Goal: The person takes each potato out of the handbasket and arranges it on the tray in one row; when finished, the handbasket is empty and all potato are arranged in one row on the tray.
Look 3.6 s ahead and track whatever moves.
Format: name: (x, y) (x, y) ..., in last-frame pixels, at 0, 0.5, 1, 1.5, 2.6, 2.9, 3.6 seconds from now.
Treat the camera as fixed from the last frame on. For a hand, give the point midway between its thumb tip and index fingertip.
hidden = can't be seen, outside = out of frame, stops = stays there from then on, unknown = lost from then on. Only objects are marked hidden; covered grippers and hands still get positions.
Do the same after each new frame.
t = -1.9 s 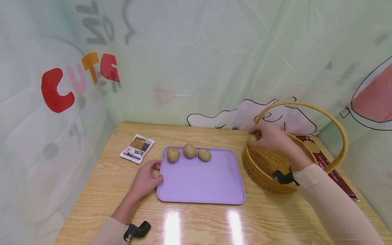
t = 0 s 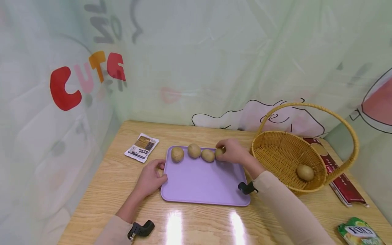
right hand: (226, 152) (229, 149) (242, 143) (262, 141) (298, 159) (301, 168) (302, 176)

